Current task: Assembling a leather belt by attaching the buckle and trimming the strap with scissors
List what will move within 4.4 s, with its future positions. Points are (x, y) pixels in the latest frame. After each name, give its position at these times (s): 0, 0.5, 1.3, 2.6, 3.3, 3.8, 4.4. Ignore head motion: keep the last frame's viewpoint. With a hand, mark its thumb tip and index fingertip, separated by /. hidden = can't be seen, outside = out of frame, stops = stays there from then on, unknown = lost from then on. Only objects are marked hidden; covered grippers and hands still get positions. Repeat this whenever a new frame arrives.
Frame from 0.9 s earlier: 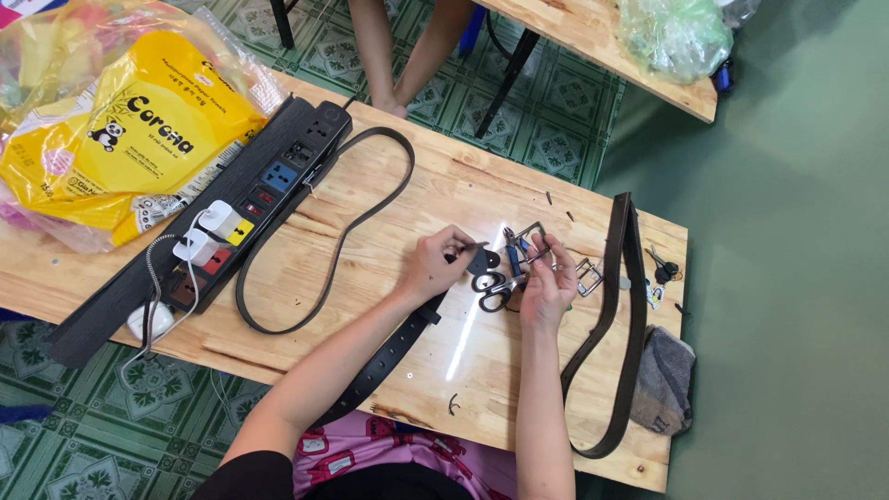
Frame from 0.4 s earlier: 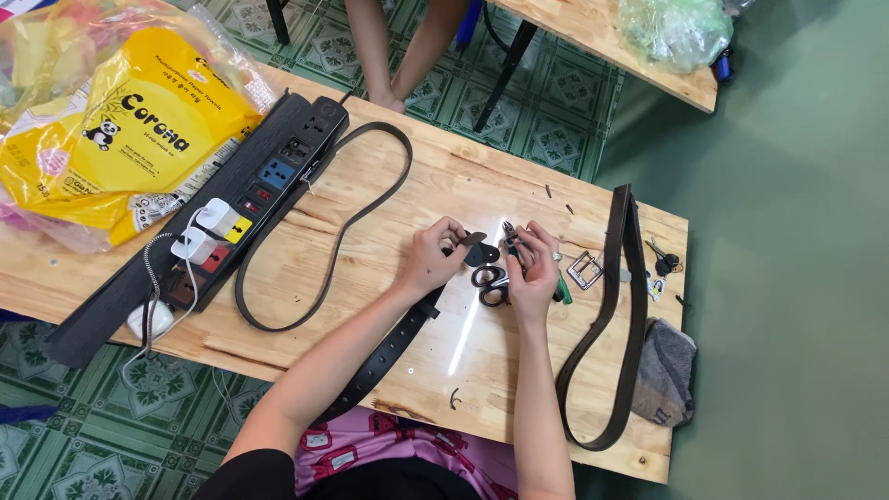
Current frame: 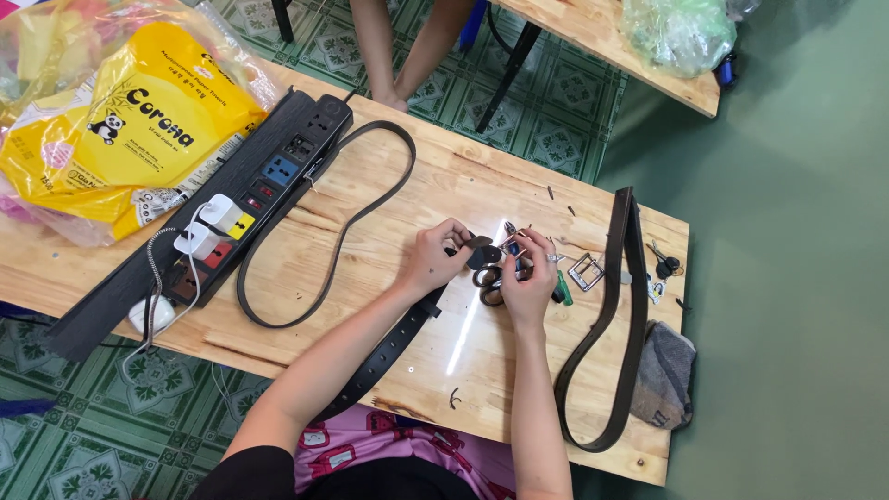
black perforated belt strap: (389, 350) (390, 347) (389, 269) (394, 298) (378, 294) (363, 309) (415, 260)
small black belt keeper loop: (431, 308) (431, 308) (460, 196) (450, 286) (429, 293) (428, 292) hidden
left hand: (466, 249)/(468, 240) (478, 261)/(480, 252) (513, 113)/(501, 124) (468, 237)/(459, 225) (565, 305)/(567, 296) (589, 287)/(594, 292) (455, 324)/(462, 312)
right hand: (507, 256)/(515, 237) (495, 259)/(489, 250) (507, 276)/(490, 281) (440, 281)/(439, 295) (428, 298)/(429, 305) (420, 290)/(426, 302) (428, 284)/(425, 281)

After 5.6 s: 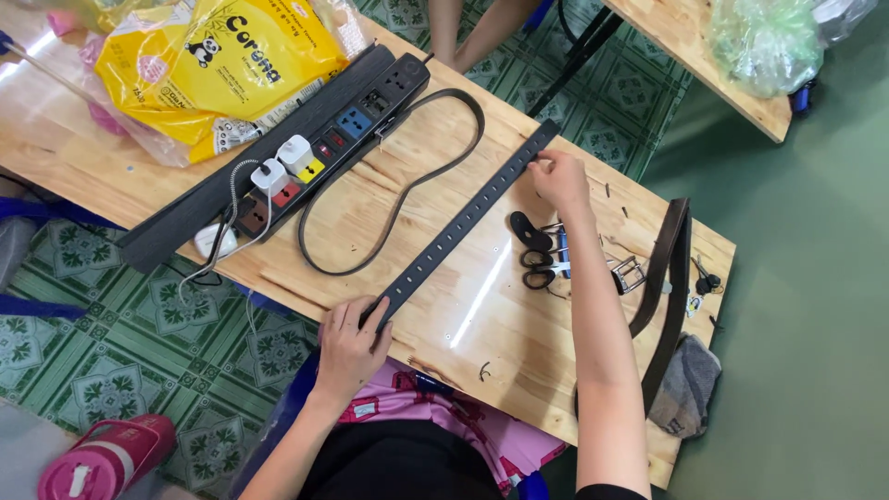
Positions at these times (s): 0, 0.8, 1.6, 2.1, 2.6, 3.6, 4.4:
black perforated belt strap: (442, 246) (430, 232) (421, 239) stops
small black belt keeper loop: (535, 158) hidden (559, 268) (561, 247) (565, 246) (571, 251) (563, 249)
left hand: (389, 319)/(389, 300) (393, 318)/(394, 315) (551, 276)/(559, 260) (551, 240)/(553, 236) (559, 244)/(557, 242) (560, 249)/(561, 247) (554, 248)/(563, 236)
right hand: (528, 167)/(533, 158) (538, 230)/(515, 222) (559, 281)/(582, 252) (570, 260)/(583, 250) (575, 258)/(587, 265) (578, 262)/(583, 262) (560, 264)/(569, 258)

